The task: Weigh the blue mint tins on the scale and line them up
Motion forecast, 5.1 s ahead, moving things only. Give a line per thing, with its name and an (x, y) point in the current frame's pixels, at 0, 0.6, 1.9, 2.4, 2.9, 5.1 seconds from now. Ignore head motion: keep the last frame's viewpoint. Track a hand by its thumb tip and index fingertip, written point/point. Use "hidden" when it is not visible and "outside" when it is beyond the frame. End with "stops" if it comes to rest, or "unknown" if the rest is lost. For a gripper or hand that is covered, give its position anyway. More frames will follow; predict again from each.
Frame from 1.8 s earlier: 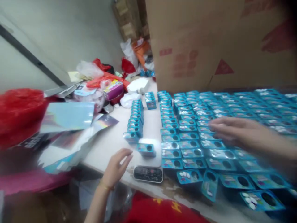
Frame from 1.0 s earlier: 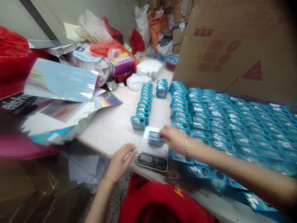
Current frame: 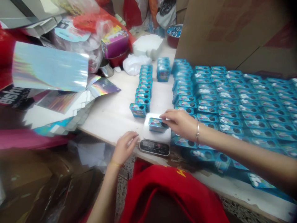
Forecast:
blue mint tin: (162, 75) (162, 75) (162, 75) (162, 75) (162, 75) (171, 56)
left hand: (138, 138)/(140, 137) (137, 136)/(139, 135) (150, 133)/(146, 118) (151, 123)/(149, 108) (144, 119)/(144, 110) (169, 59)/(170, 56)
right hand: (164, 120)/(159, 122) (174, 117)/(173, 119) (211, 123)/(202, 124) (210, 127)/(199, 127) (203, 126)/(201, 132) (231, 134)/(221, 132)

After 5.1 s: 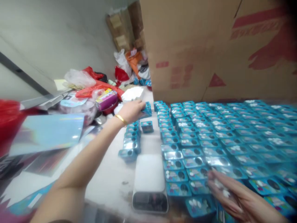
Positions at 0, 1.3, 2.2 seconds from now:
blue mint tin: (146, 110) (149, 171) (149, 171)
handful of white mints: (226, 193) hidden (165, 171)
left hand: (144, 114)/(144, 111) (124, 195)/(125, 190) (134, 182)/(136, 170)
right hand: (211, 178)/(206, 175) (152, 172)/(149, 168) (161, 171)/(166, 172)

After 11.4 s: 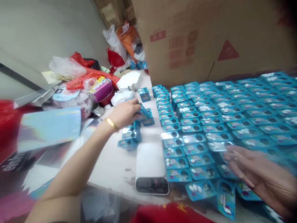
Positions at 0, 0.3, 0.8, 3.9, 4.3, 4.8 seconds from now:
blue mint tin: (144, 113) (150, 160) stops
left hand: (141, 116)/(140, 114) (150, 165)/(151, 157) (118, 173)/(118, 164) (128, 174)/(129, 170) (128, 180)/(131, 175) (126, 185)/(129, 180)

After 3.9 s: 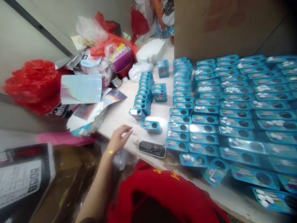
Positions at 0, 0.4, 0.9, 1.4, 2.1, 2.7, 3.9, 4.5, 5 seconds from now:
blue mint tin: (151, 126) (151, 126) (151, 126) (151, 126) (151, 126) (151, 126) (157, 98) stops
blue mint tin: (164, 71) (164, 71) (164, 71) (164, 71) (164, 71) (164, 71) (164, 71) (160, 64) (152, 126)
left hand: (132, 131)/(134, 130) (132, 136)/(135, 134) (130, 140)/(133, 138) (132, 138)/(135, 136) (134, 133)/(134, 126) (141, 125)/(141, 124) (158, 75)/(157, 65) (159, 65)/(158, 65) (152, 129)/(152, 125)

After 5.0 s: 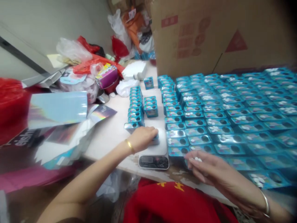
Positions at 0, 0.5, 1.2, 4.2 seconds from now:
handful of white mints: (198, 159) (190, 165) hidden hidden
left hand: (155, 141)/(154, 137) (127, 146)/(126, 142) (138, 147)/(137, 138) (148, 84)/(146, 76)
right hand: (191, 159)/(185, 158) (182, 166)/(181, 170) (151, 136)/(158, 139) unknown

